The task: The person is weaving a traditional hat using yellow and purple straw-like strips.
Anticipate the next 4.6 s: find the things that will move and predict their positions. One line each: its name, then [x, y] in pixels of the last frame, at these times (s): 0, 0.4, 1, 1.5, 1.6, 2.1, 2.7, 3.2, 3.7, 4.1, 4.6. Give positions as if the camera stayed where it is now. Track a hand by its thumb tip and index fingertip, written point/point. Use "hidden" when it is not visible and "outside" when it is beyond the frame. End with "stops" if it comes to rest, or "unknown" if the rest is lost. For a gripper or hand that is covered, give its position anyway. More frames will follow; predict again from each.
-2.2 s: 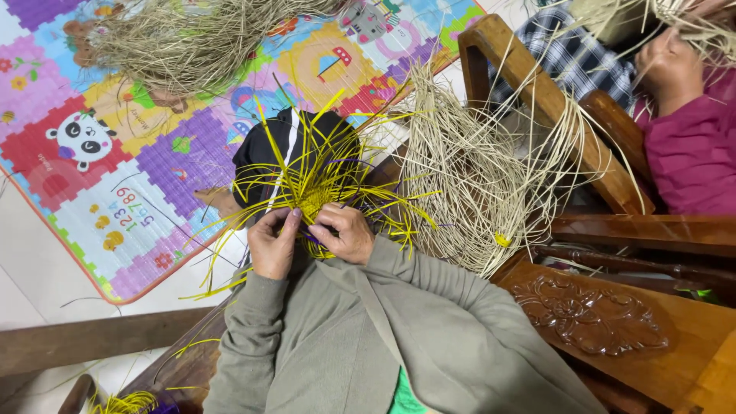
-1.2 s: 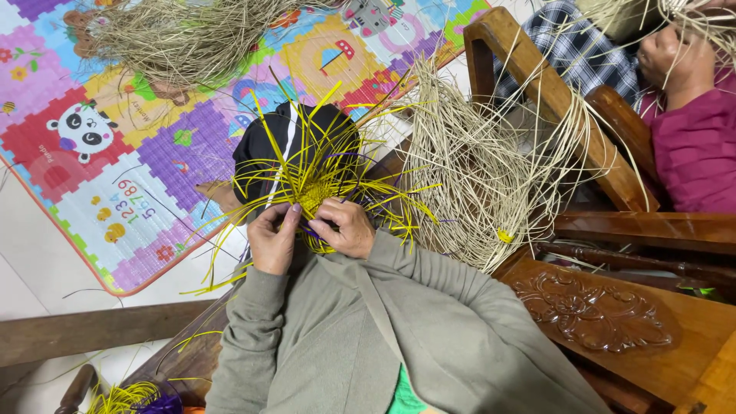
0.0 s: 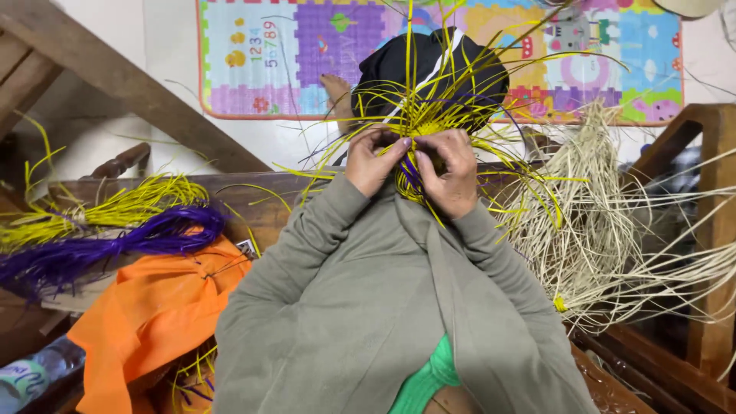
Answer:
partly woven yellow and purple straw hat: [423, 140] [393, 141] [399, 143] [393, 150] [398, 150] [398, 144] [379, 137] [379, 135] [387, 139] [387, 138] [386, 133]
left hand: [406, 144]/[401, 136] [374, 161]/[378, 148] [369, 146]/[369, 151] [367, 161]/[366, 164] [371, 160]/[371, 165] [370, 147]/[366, 149] [341, 146]/[346, 140] [350, 148]/[351, 144] [358, 147]/[359, 147] [359, 145]/[357, 144] [361, 140]/[363, 138]
right hand: [420, 154]/[422, 142] [389, 160]/[391, 151] [405, 167]/[392, 167] [348, 221]/[336, 209] [348, 220]/[338, 209] [362, 211]/[355, 195] [384, 157]/[379, 139] [376, 156]/[376, 139] [366, 136]/[363, 130] [365, 140]/[364, 126] [365, 142]/[361, 135]

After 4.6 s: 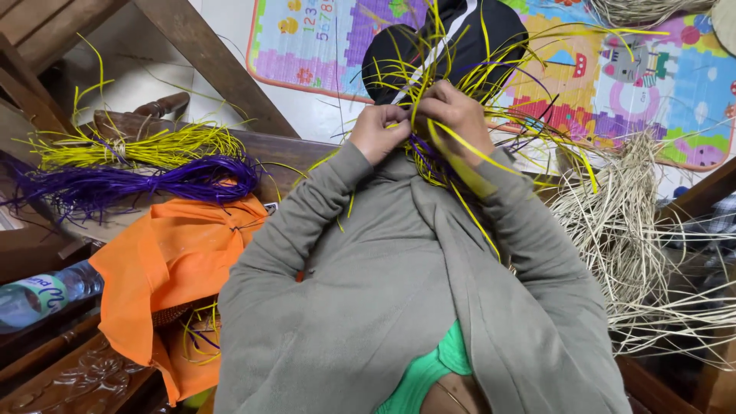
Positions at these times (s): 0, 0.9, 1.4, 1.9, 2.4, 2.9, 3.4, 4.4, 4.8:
left hand: [408, 123]/[410, 122] [412, 120]/[415, 111] [415, 124]/[417, 121] [419, 125]/[419, 122] [422, 128]/[424, 116] [419, 123]/[412, 116] [417, 123]/[415, 127] [415, 120]/[406, 121] [407, 131]/[407, 134]
right hand: [416, 123]/[414, 116] [425, 116]/[428, 107] [438, 132]/[436, 125] [429, 120]/[430, 107] [433, 124]/[436, 107] [436, 166]/[426, 171] [426, 178]/[433, 172] [449, 125]/[449, 118] [397, 175]/[379, 162]

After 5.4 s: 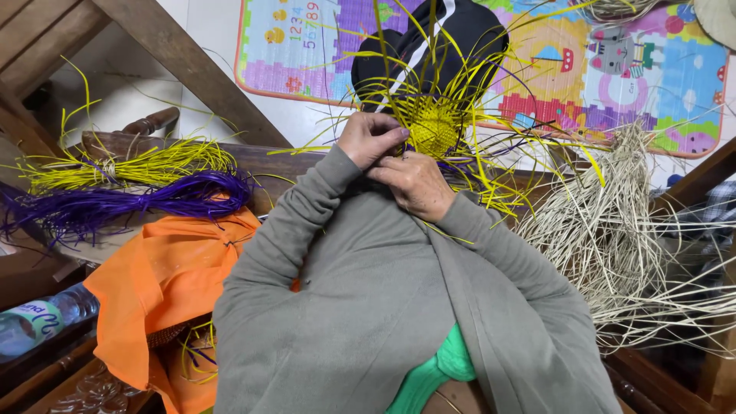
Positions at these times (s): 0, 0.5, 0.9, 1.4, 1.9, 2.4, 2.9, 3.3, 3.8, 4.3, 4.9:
left hand: [404, 135]/[401, 139] [401, 130]/[398, 132] [401, 129]/[401, 132] [400, 129]/[404, 133] [400, 131]/[395, 133] [398, 126]/[397, 119] [406, 131]/[404, 127] [405, 131]/[407, 119] [409, 128]/[406, 130] [413, 127]/[408, 117] [405, 123]/[412, 113]
right hand: [389, 184]/[370, 177] [431, 144]/[429, 127] [414, 126]/[411, 117] [413, 146]/[408, 135] [396, 111]/[400, 99] [406, 126]/[411, 112] [405, 110]/[404, 103] [417, 122]/[422, 113] [440, 172]/[449, 162] [416, 140]/[418, 121] [402, 157]/[416, 138]

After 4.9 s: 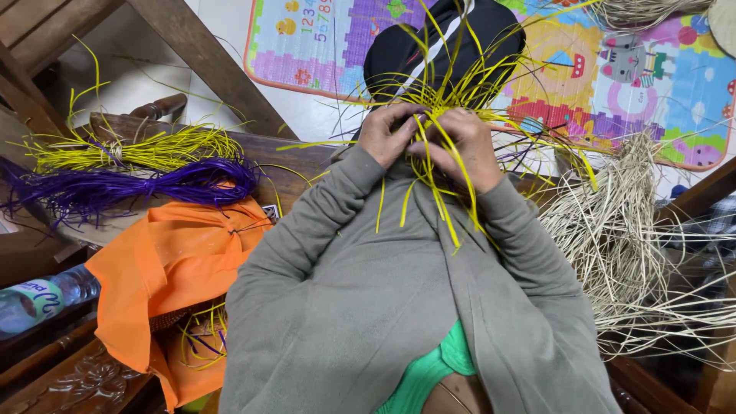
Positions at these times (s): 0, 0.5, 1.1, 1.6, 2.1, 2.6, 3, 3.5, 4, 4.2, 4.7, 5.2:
left hand: [416, 118]/[423, 109] [408, 119]/[403, 111] [388, 116]/[390, 112] [403, 118]/[401, 114] [409, 124]/[406, 123] [410, 121]/[411, 122] [411, 122]/[408, 118] [414, 120]/[409, 123] [415, 121]/[409, 118] [414, 121]/[412, 115] [418, 116]/[420, 118] [418, 121]/[412, 116]
right hand: [413, 152]/[427, 134] [437, 166]/[419, 141] [424, 137]/[431, 117] [421, 129]/[423, 113] [416, 116]/[418, 104] [427, 134]/[422, 123] [419, 114]/[419, 99] [429, 132]/[424, 124] [425, 108]/[425, 102] [421, 113]/[425, 105] [430, 140]/[435, 131] [427, 103]/[433, 95]

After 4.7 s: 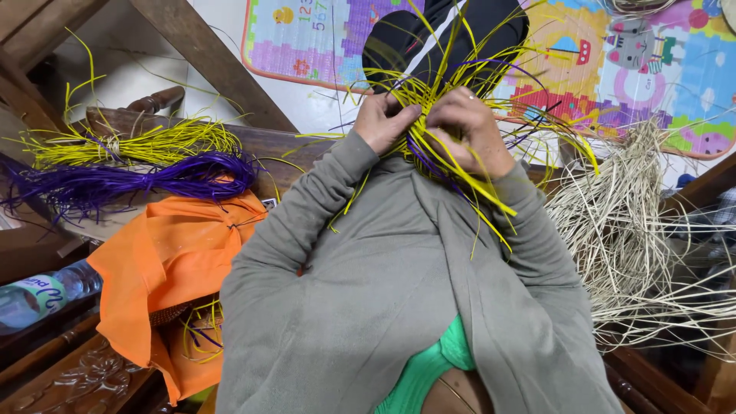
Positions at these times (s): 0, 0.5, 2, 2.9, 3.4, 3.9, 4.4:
partly woven yellow and purple straw hat: [435, 120] [437, 119] [444, 126] [444, 127] [398, 135] [385, 133] [407, 134]
left hand: [418, 109]/[420, 110] [418, 114]/[412, 109] [431, 94]/[431, 106] [429, 109]/[422, 112] [370, 119]/[370, 105] [342, 82]/[344, 79] [135, 107]/[102, 71]
right hand: [430, 134]/[435, 124] [427, 96]/[433, 87] [444, 109]/[439, 112] [631, 167]/[589, 146] [371, 185]/[377, 119] [364, 182]/[372, 119] [392, 192]/[428, 114]

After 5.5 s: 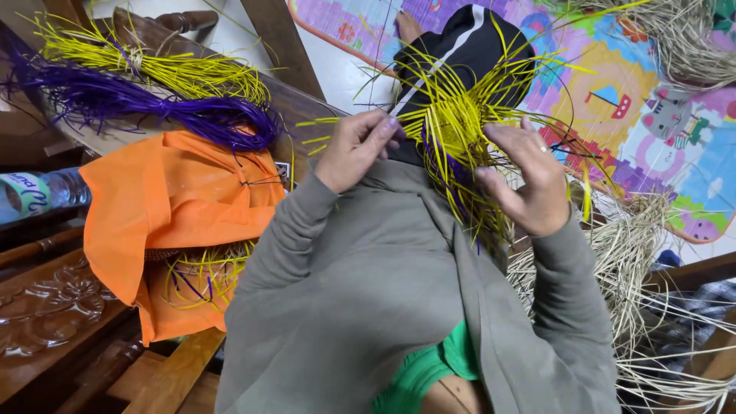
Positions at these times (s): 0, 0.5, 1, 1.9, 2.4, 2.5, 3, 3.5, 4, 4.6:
left hand: [391, 124]/[400, 138] [406, 125]/[404, 121] [421, 130]/[418, 124] [410, 137]/[412, 131] [423, 131]/[425, 121] [425, 135]/[425, 126] [426, 138]/[428, 129] [434, 146]/[434, 134] [421, 135]/[420, 126] [420, 133]/[422, 124]
right hand: [476, 174]/[491, 130] [425, 156]/[430, 137] [439, 150]/[439, 137] [447, 146]/[447, 137] [451, 151]/[447, 138] [448, 153]/[447, 140] [447, 152]/[454, 145] [455, 136]/[453, 139] [433, 150]/[434, 140] [434, 133]/[435, 122]

